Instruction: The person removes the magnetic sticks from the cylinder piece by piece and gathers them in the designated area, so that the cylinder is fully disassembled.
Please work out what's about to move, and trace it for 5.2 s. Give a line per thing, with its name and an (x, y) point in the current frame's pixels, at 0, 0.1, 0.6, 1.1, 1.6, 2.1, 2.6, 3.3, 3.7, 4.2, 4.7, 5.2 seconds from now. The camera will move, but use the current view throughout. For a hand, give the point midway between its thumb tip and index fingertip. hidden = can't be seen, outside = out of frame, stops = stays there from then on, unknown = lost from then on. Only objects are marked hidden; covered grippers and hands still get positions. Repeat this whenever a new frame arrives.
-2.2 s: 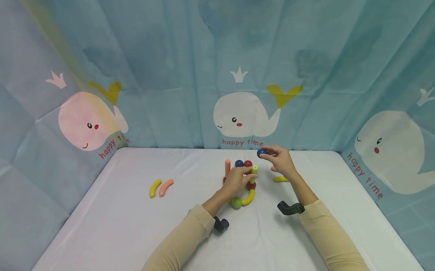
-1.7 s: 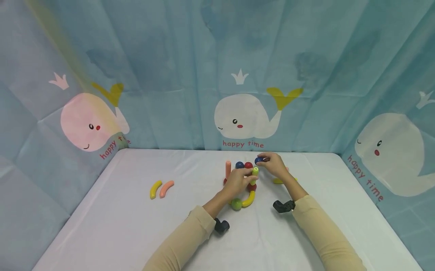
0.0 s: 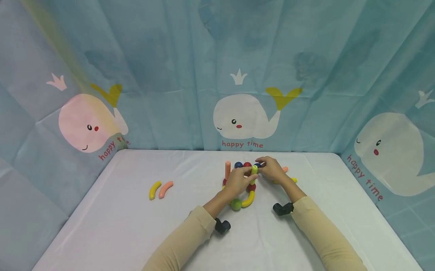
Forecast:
straight orange stick: (228, 169) (228, 169) (228, 169) (228, 169) (228, 169) (229, 169) (229, 170) (228, 149) (242, 151) (264, 150) (278, 155) (281, 170)
left hand: (254, 174) (254, 175) (247, 169) (225, 159) (220, 171) (224, 180) (226, 184) stops
right hand: (252, 166) (253, 166) (256, 157) (248, 150) (228, 158) (224, 166) (223, 168) (221, 147) (237, 149) (260, 148) (275, 157) (278, 173)

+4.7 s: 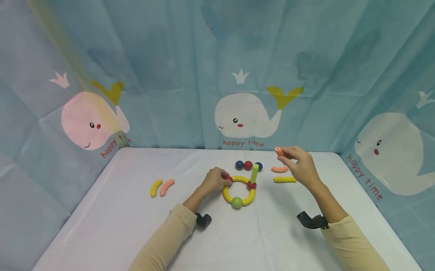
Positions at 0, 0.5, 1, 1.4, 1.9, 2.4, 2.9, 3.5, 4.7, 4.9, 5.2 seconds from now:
straight orange stick: (280, 154) (284, 169) (283, 182) (286, 189) stops
straight lime green stick: (254, 174) (254, 174) (254, 174) (254, 174) (254, 174) (254, 174) (254, 174) (254, 174) (256, 172) (257, 172) (263, 167)
left hand: (226, 182) (226, 182) (227, 182) (226, 182) (226, 182) (226, 182) (228, 177) (248, 184) (250, 188) stops
right hand: (276, 156) (279, 172) (277, 186) (280, 192) (281, 192) (275, 188) (265, 178) (252, 173) (252, 168) (254, 166) (259, 163)

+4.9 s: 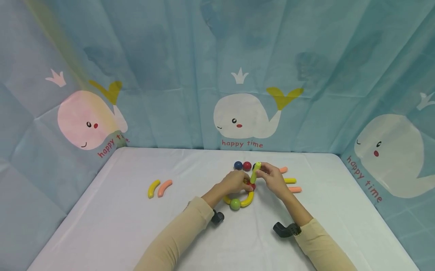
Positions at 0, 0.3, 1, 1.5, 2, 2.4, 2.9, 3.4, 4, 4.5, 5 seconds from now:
straight lime green stick: (256, 173) (261, 168) (279, 181) (288, 190) (290, 200) (290, 201) (290, 201) (298, 199) stops
left hand: (248, 188) (249, 188) (248, 188) (248, 188) (249, 189) (248, 189) (248, 188) (249, 186) (228, 178) (225, 183) (225, 184)
right hand: (253, 167) (258, 164) (272, 181) (282, 193) (286, 203) (285, 205) (286, 203) (280, 193) (251, 176) (231, 181) (230, 182)

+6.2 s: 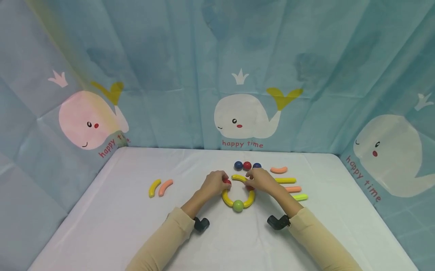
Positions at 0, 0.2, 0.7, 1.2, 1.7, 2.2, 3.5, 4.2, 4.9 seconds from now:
curved yellow stick: (240, 178) (240, 178) (240, 178) (242, 179) (243, 179) (244, 179) (198, 174) (178, 183) (178, 183)
left hand: (225, 185) (225, 185) (228, 180) (239, 179) (240, 180) (238, 180) (193, 176) (169, 187) (168, 187)

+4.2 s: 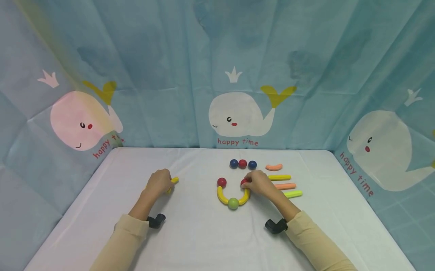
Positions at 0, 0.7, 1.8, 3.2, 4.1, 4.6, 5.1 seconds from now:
curved yellow stick: (245, 198) (245, 198) (245, 198) (252, 193) (246, 190) (243, 189) (241, 186)
curved yellow stick: (222, 196) (222, 196) (222, 196) (232, 208) (251, 213) stops
green ball: (233, 203) (233, 203) (233, 203) (247, 203) (251, 198) stops
red ball: (222, 182) (222, 182) (222, 183) (222, 196) (238, 219) stops
red ball: (245, 183) (245, 183) (245, 182) (244, 179) (229, 184) stops
left hand: (165, 186) (163, 187) (216, 185) (219, 200) (236, 225) (228, 204) (228, 185)
right hand: (239, 186) (238, 186) (237, 185) (237, 181) (222, 187) (232, 183) (235, 188)

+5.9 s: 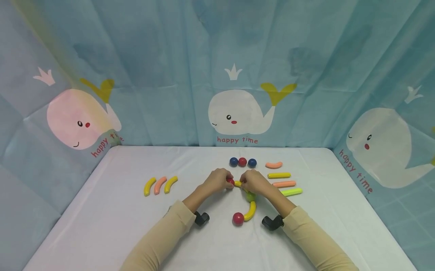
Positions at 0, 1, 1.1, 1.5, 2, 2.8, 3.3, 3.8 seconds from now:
red ball: (230, 183) (209, 162) (206, 160) (207, 161) stops
left hand: (229, 185) (206, 162) (202, 160) (203, 160) (204, 160) (203, 153) (237, 177) (242, 189)
right hand: (236, 187) (236, 188) (236, 188) (236, 188) (236, 188) (244, 188) (245, 197) (245, 200)

